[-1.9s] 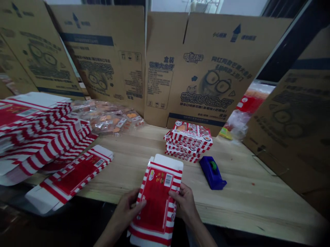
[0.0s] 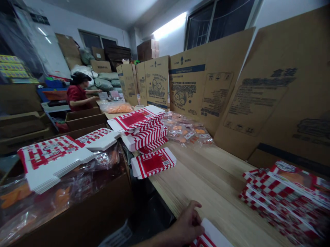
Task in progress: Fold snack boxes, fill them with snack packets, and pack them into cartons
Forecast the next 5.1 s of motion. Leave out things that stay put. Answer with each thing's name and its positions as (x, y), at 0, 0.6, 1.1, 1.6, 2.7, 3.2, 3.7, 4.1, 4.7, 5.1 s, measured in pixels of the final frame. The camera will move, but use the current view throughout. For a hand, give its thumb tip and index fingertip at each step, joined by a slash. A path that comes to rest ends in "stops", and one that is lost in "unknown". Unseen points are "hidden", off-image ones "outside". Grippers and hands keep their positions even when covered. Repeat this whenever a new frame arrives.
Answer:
red snack box with white stripes: (209, 237) (206, 246) (203, 240) outside outside outside outside outside outside outside
left hand: (206, 235)/(205, 210) (214, 235)/(209, 240) (213, 239)/(210, 239) (206, 239)/(211, 239) outside outside outside outside outside outside

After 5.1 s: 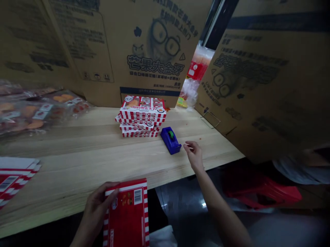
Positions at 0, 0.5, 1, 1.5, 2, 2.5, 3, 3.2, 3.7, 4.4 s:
red snack box with white stripes: (127, 215) (106, 206) (100, 218) (97, 235) outside (77, 191) (85, 180) (88, 180) (72, 197) (65, 205)
clear packet of orange snacks: (35, 115) (35, 115) (35, 115) (35, 115) (35, 115) (35, 115) (35, 115) (35, 115) (109, 152) (145, 152)
left hand: (118, 191)/(117, 186) (105, 178)/(103, 171) (115, 180)/(115, 180) (122, 183)/(123, 181) (115, 193)/(117, 189) (14, 198)/(16, 197) (83, 188)/(90, 171) (89, 185)/(95, 168) (69, 226)/(82, 178) (68, 234)/(79, 184)
right hand: (182, 144)/(182, 144) (176, 142)/(176, 144) unknown

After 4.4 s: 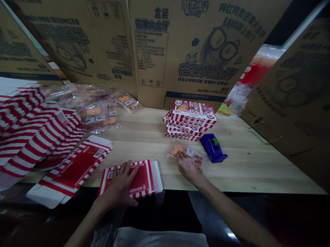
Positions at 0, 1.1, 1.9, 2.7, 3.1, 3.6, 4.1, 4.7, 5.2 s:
red snack box with white stripes: (129, 180) (140, 177) (144, 178) (165, 207) (168, 215) (169, 221) (168, 223) (168, 221) (169, 220)
clear packet of orange snacks: (187, 154) (177, 173) hidden hidden hidden hidden hidden hidden hidden
left hand: (131, 202)/(137, 167) (143, 196)/(147, 165) (150, 195)/(150, 164) (156, 184)/(152, 168) (159, 194)/(157, 179) (157, 186)/(152, 191) (157, 189)/(158, 188) (157, 185)/(157, 189) (158, 188)/(157, 191)
right hand: (182, 160)/(175, 157) (163, 173)/(158, 165) (162, 184)/(165, 166) (181, 180)/(185, 174) (180, 185)/(178, 179) (179, 184)/(181, 179) (180, 186)/(178, 189) (174, 186)/(175, 187) (175, 183)/(176, 186)

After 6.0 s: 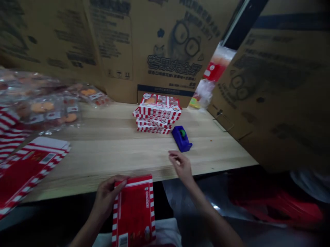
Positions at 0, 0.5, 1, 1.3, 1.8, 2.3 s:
red snack box with white stripes: (134, 211) (137, 206) (137, 207) (136, 208) (140, 213) (139, 221)
left hand: (126, 182)/(125, 182) (129, 181)/(127, 182) (128, 180)/(127, 180) (128, 180)/(126, 180) (132, 181)/(130, 183) (138, 184)/(137, 186)
right hand: (171, 156)/(169, 154) (189, 141)/(190, 143) (187, 140)/(190, 142) (193, 145)/(193, 149) (192, 149)/(194, 153) (151, 182)/(154, 182)

